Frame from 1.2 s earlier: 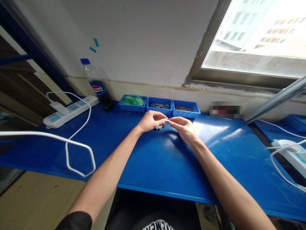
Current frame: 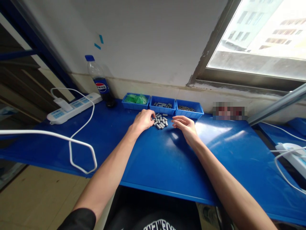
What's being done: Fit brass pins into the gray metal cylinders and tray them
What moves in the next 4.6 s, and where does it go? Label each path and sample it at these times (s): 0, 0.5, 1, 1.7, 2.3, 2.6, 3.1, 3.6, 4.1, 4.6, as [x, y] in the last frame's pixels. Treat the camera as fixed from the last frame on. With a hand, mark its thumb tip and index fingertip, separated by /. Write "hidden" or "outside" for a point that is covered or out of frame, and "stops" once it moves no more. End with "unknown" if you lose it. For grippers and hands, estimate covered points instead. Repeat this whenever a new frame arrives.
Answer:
left hand: [153, 121]/[155, 119] [164, 113]/[163, 107] [155, 116]/[158, 117] [160, 113]/[157, 107] [158, 124]/[159, 120] [155, 123]/[159, 119] [161, 113]/[157, 111] [162, 128]/[161, 124] [160, 118]/[159, 113] [161, 118]/[159, 116]
right hand: [174, 121]/[173, 119] [162, 111]/[162, 111] [169, 104]/[168, 101] [163, 113]/[161, 112] [168, 109]/[169, 101] [168, 110]/[168, 106] [162, 114]/[161, 112] [170, 107]/[170, 102] [166, 112]/[165, 111] [164, 113]/[164, 111]

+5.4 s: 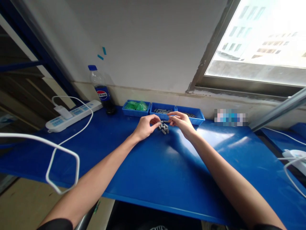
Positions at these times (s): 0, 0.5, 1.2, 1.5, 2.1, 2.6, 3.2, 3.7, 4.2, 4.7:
left hand: [162, 124]/[161, 123] [163, 126]/[161, 124] [163, 134]/[163, 133] [163, 124]/[161, 122] [164, 131]/[167, 129] [166, 136]/[168, 135] [163, 124]/[161, 123] [160, 131]/[162, 128] [163, 126]/[161, 123] [162, 128]/[163, 123]
right hand: [168, 117]/[167, 116] [164, 124]/[163, 121] [170, 117]/[169, 113] [168, 117]/[167, 117] [171, 116]/[170, 110] [170, 116]/[170, 113] [164, 124]/[163, 123] [173, 114]/[173, 108] [167, 118]/[166, 119] [169, 115]/[169, 114]

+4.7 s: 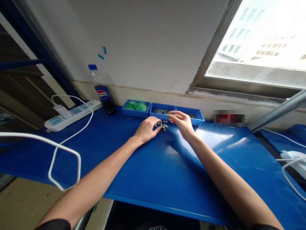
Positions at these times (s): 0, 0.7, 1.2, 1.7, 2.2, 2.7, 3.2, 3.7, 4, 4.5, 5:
left hand: [162, 128]/[163, 123] [162, 129]/[164, 130] [164, 122]/[158, 123] [160, 117]/[160, 123] [162, 131]/[165, 131] [162, 130]/[163, 131] [163, 131]/[163, 131] [164, 124]/[160, 122] [164, 124]/[161, 123] [160, 130]/[160, 130] [164, 123]/[161, 120]
right hand: [169, 115]/[169, 114] [169, 115]/[169, 112] [164, 119]/[165, 122] [165, 120]/[166, 118] [172, 115]/[172, 111] [171, 116]/[171, 113] [170, 116]/[170, 114] [165, 120]/[164, 121] [164, 123]/[163, 123] [172, 114]/[171, 111] [171, 115]/[171, 114]

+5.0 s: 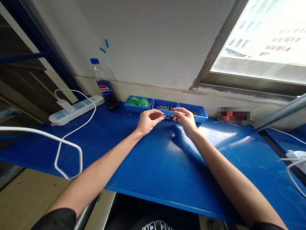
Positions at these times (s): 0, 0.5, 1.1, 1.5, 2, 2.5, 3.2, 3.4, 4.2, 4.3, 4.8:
gray metal cylinder: hidden hidden hidden hidden hidden hidden [162, 124] [162, 124] [162, 124] [162, 123] [163, 118]
left hand: [166, 119]/[163, 116] [166, 117]/[164, 116] [160, 123]/[165, 119] [161, 124]/[164, 122] [161, 117]/[161, 113] [162, 118]/[162, 116] [160, 120]/[163, 116] [162, 116]/[162, 112] [163, 120]/[165, 114] [163, 123]/[165, 119] [164, 118]/[163, 116]
right hand: [174, 112]/[173, 110] [167, 119]/[165, 117] [172, 114]/[170, 114] [169, 123]/[166, 119] [161, 125]/[166, 120] [165, 118]/[166, 117] [169, 115]/[169, 112] [168, 117]/[167, 114] [170, 116]/[169, 110] [171, 114]/[172, 105] [170, 116]/[170, 111]

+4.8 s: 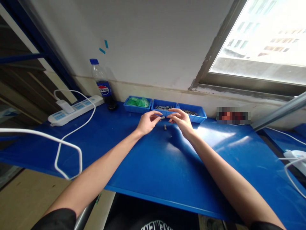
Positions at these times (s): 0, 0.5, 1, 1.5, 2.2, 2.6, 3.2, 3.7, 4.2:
gray metal cylinder: [165, 128] [165, 128] [165, 129] [164, 120] hidden hidden hidden hidden hidden
left hand: [163, 118]/[162, 116] [165, 116]/[162, 115] [164, 129]/[170, 128] [165, 119]/[163, 119] [163, 115]/[162, 116] [165, 123]/[164, 125] stops
right hand: [169, 116]/[169, 111] [166, 120]/[164, 117] [171, 115]/[172, 106] [169, 117]/[168, 113] [169, 115]/[169, 108] [172, 114]/[181, 124] [171, 122]/[175, 129] stops

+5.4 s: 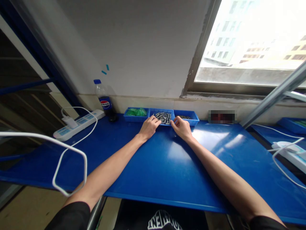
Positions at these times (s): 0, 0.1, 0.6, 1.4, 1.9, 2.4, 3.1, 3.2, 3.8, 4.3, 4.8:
bunch of gray metal cylinders: [163, 118] [163, 119] [164, 121] [166, 126] [168, 129] [167, 129] [167, 131] [167, 131] [164, 132] [164, 132] [166, 132]
left hand: [157, 124]/[160, 125] [156, 124]/[160, 126] [167, 130]/[168, 125] [165, 128]/[165, 127] [167, 130]/[167, 128] [168, 146]/[172, 138] [165, 130]/[166, 123] [165, 131]/[166, 123] [161, 127]/[159, 127] [163, 134]/[162, 127] [173, 134]/[172, 128]
right hand: [171, 121]/[173, 124] [171, 122]/[173, 122] [170, 125]/[173, 124] [169, 125]/[173, 126] [170, 123]/[172, 126] [170, 124]/[172, 126] [170, 126]/[171, 127] [169, 126]/[171, 127] [172, 119]/[175, 122] [170, 113]/[173, 110] [183, 123]/[189, 123]

